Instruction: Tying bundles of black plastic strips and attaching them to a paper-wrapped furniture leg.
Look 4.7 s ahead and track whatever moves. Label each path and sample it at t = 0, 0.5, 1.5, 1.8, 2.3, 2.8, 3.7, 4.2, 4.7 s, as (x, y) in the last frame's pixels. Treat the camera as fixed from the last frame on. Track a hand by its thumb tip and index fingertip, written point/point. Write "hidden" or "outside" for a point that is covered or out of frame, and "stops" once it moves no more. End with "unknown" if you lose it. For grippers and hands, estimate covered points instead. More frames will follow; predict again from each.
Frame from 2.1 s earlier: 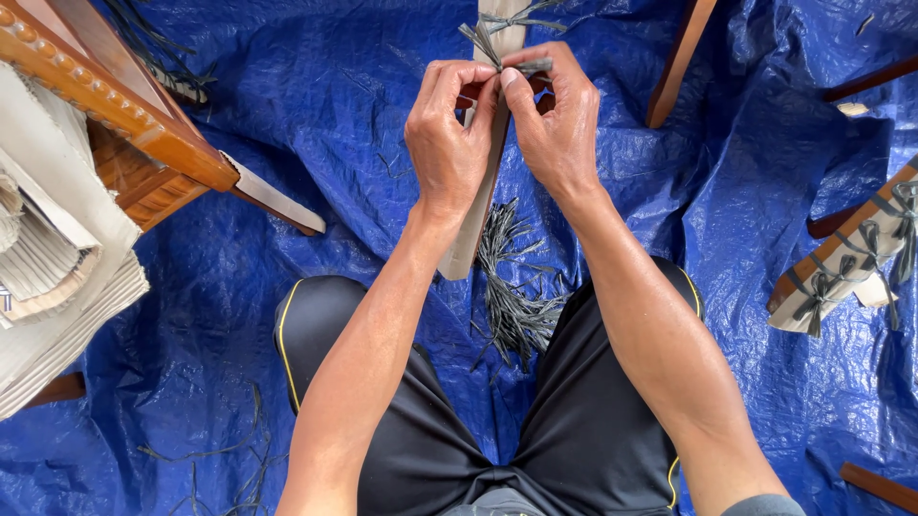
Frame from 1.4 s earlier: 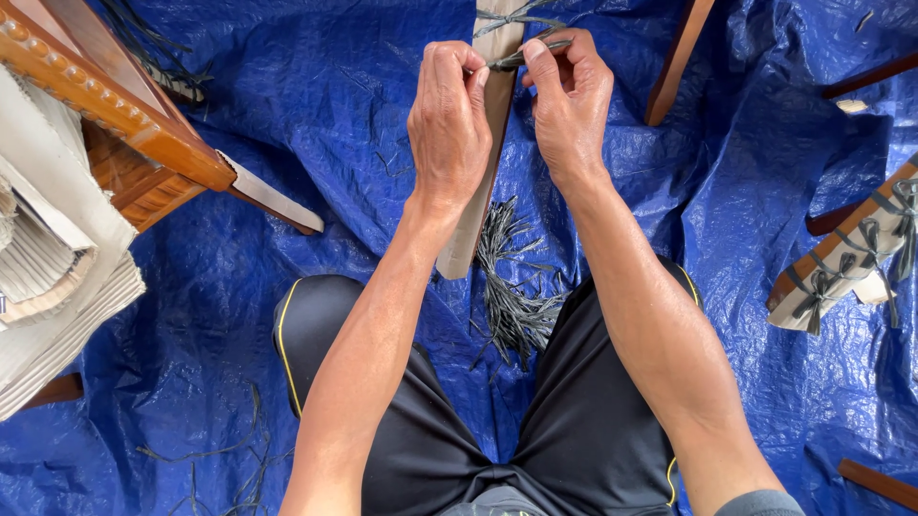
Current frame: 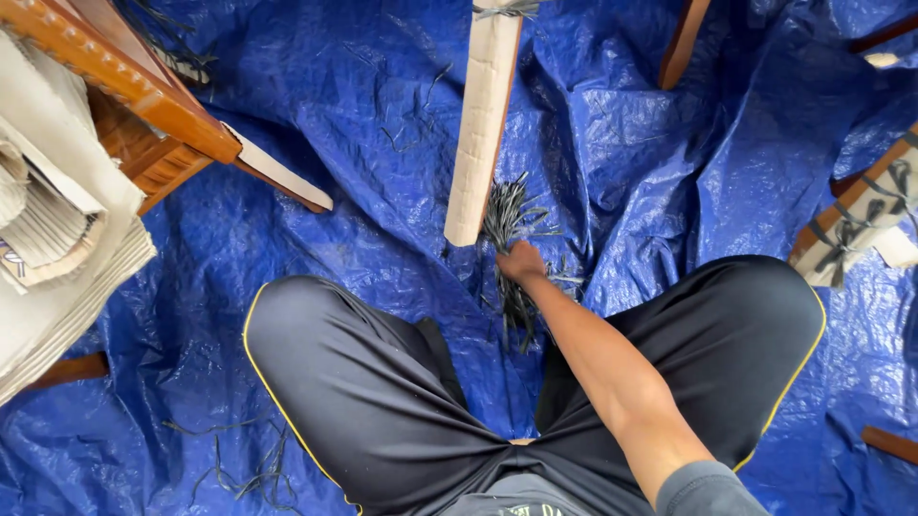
bundle of black plastic strips: (512, 261) (549, 188) (531, 205) (532, 203) (546, 211) (543, 225) (500, 272) stops
black plastic strip: hidden hidden (503, 133) (485, 134) (477, 159) (425, 132) (527, 106) (454, 88) (452, 76)
right hand: (498, 255)/(521, 244) (534, 158)/(535, 167) (509, 208)/(508, 207) (513, 202)/(512, 199) (523, 201)/(536, 209) (520, 220)/(538, 215) (561, 97)/(552, 96) (514, 87)/(508, 87) (523, 111)/(510, 86)

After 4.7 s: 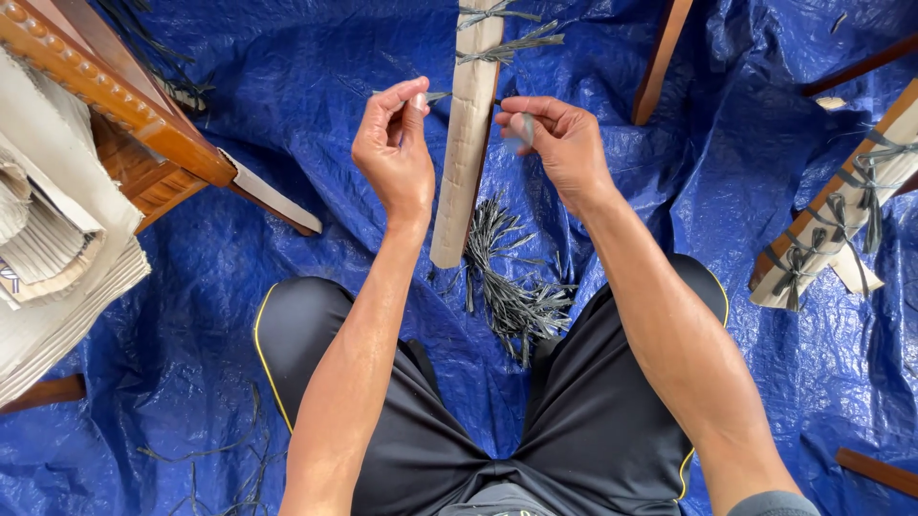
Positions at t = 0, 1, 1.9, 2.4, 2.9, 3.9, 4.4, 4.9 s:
black plastic strip: (448, 96) (444, 105) (448, 92) (497, 123) (486, 110) (490, 106) (477, 117) (485, 106)
left hand: (420, 93)/(421, 84) (421, 93)/(418, 88) (413, 84)/(406, 74) (420, 96)/(415, 90) (440, 107)/(442, 102) (479, 105)/(478, 86) (474, 119)/(467, 109) (482, 101)/(482, 111)
right hand: (511, 129)/(500, 107) (511, 108)/(507, 100) (520, 95)/(513, 92) (501, 114)/(494, 99) (495, 110)/(499, 109) (486, 113)/(481, 115) (479, 122)/(481, 108) (488, 122)/(496, 112)

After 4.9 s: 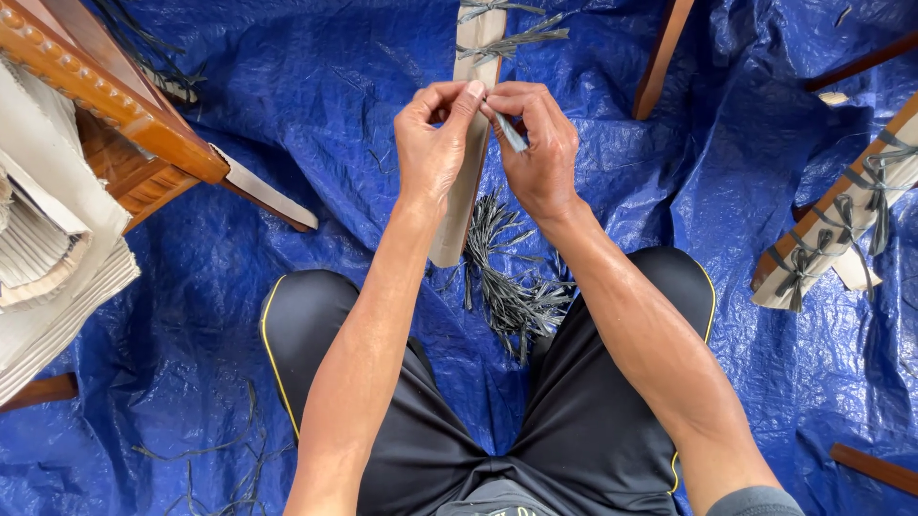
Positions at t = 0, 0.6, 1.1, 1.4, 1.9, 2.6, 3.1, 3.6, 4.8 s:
left hand: (482, 93)/(482, 103) (422, 71)/(424, 78) (418, 69)/(419, 78) (423, 71)/(424, 80) (498, 95)/(495, 91) (473, 95)/(474, 70) (474, 97)/(476, 85) (473, 96)/(471, 86) (479, 109)/(472, 92)
right hand: (487, 114)/(496, 104) (516, 102)/(524, 111) (495, 103)/(488, 97) (496, 83)/(491, 85) (492, 91)/(493, 78) (490, 83)/(488, 82) (489, 82)/(501, 82) (484, 99)/(487, 85) (494, 99)/(488, 105)

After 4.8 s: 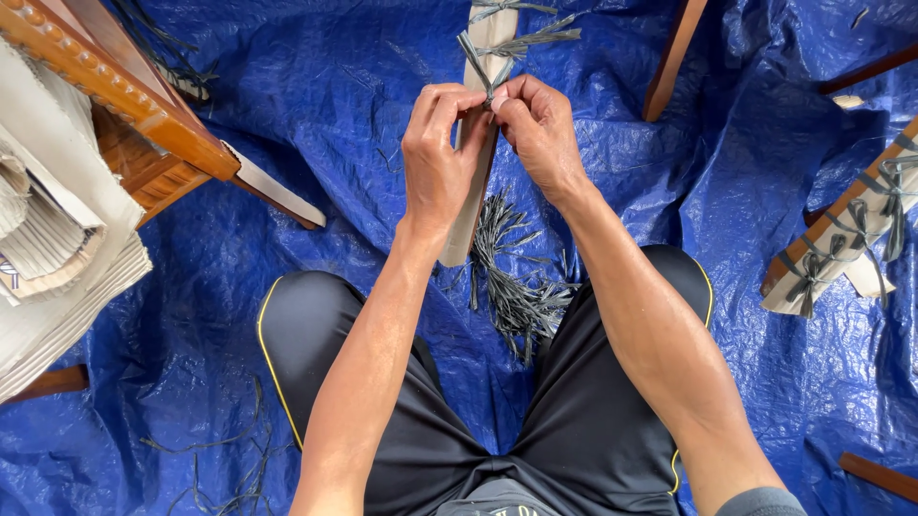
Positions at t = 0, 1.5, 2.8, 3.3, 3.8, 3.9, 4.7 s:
bundle of black plastic strips: (493, 274) (493, 274) (548, 244) (550, 254) (540, 217) (531, 209) (517, 219)
black plastic strip: (489, 95) (506, 66) stops
left hand: (485, 112)/(478, 95) (460, 105)/(456, 78) (438, 164)/(429, 139) (474, 186)/(473, 173) (520, 112)/(511, 105) (526, 111)/(519, 105) (515, 114)/(506, 113)
right hand: (500, 102)/(494, 108) (549, 127)/(551, 130) (543, 208)/(558, 207) (525, 234)/(543, 224) (519, 228)/(526, 231) (515, 229)/(530, 236) (505, 234)/(511, 240)

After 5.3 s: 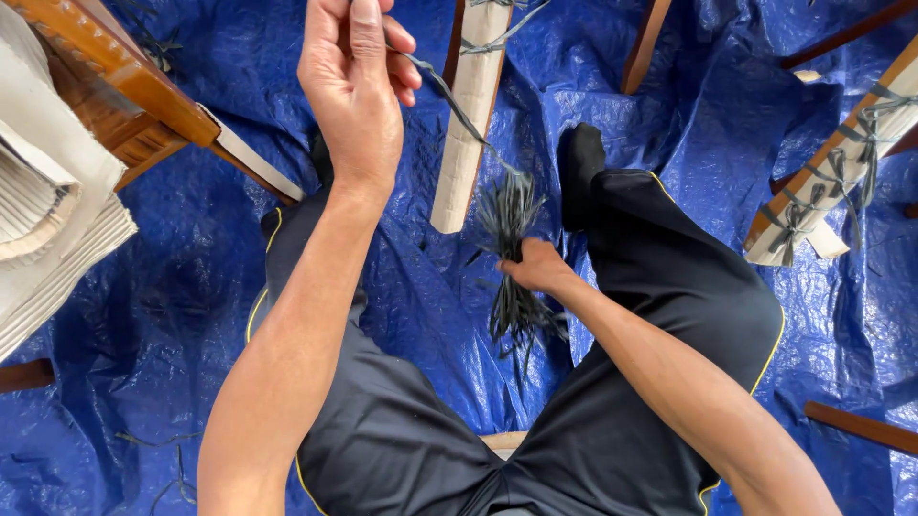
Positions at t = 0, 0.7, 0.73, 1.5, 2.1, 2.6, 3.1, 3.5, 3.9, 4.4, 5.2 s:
black plastic strip: (450, 97) (559, 68) (565, 71) (512, 85) (511, 109) (498, 110) (518, 123) (489, 114) (499, 122) (500, 102) (491, 97)
left hand: (376, 5)/(396, 13) outside/(426, 1) (403, 1)/(421, 4) (434, 87)/(439, 82) (458, 122)/(439, 120) (494, 133)/(486, 121) (514, 129)/(510, 117) (473, 118)/(488, 107) (492, 108)/(475, 114) (493, 92)/(499, 106) (451, 80)/(451, 83)
right hand: (503, 254)/(526, 248) (546, 89)/(529, 108) (557, 83)/(541, 101) (537, 101)/(535, 95) (525, 119)/(512, 110) (501, 115)/(499, 100) (499, 133)/(490, 114) (496, 118)/(492, 112) (504, 128)/(508, 112) (509, 115)/(517, 102) (521, 106)/(536, 110)

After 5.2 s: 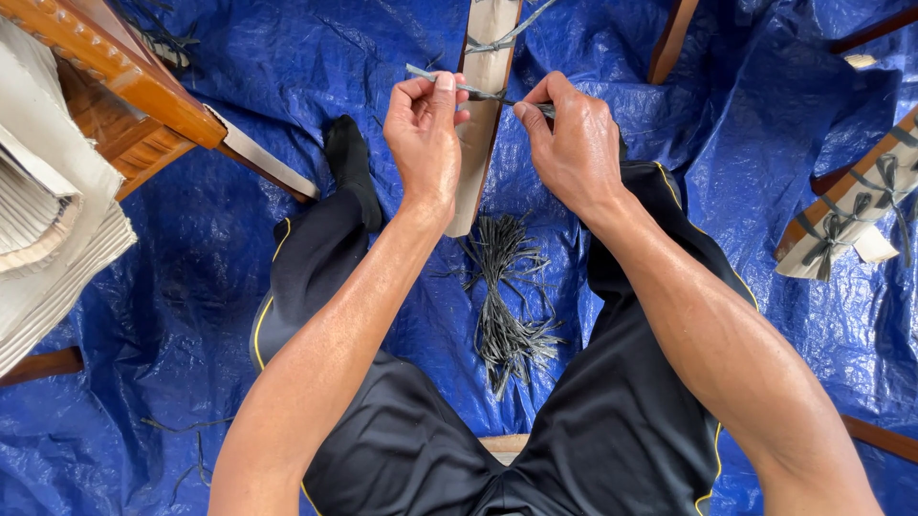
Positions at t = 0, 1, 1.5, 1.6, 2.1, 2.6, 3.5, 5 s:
black plastic strip: (486, 95) (503, 85) (488, 86) (488, 88) (509, 100) (498, 82) (487, 92) (495, 91)
left hand: (444, 77)/(445, 80) (494, 94)/(500, 64) (486, 79)/(481, 77) (471, 71)/(468, 68) (510, 101)/(502, 94) (502, 88)/(490, 73) (484, 98)/(485, 81) (487, 85)/(487, 74)
right hand: (517, 104)/(534, 108) (518, 78)/(531, 84) (491, 94)/(497, 87) (494, 90)/(503, 87) (502, 84)/(503, 77) (500, 86)/(492, 77) (499, 91)/(497, 91) (501, 97)/(511, 84)

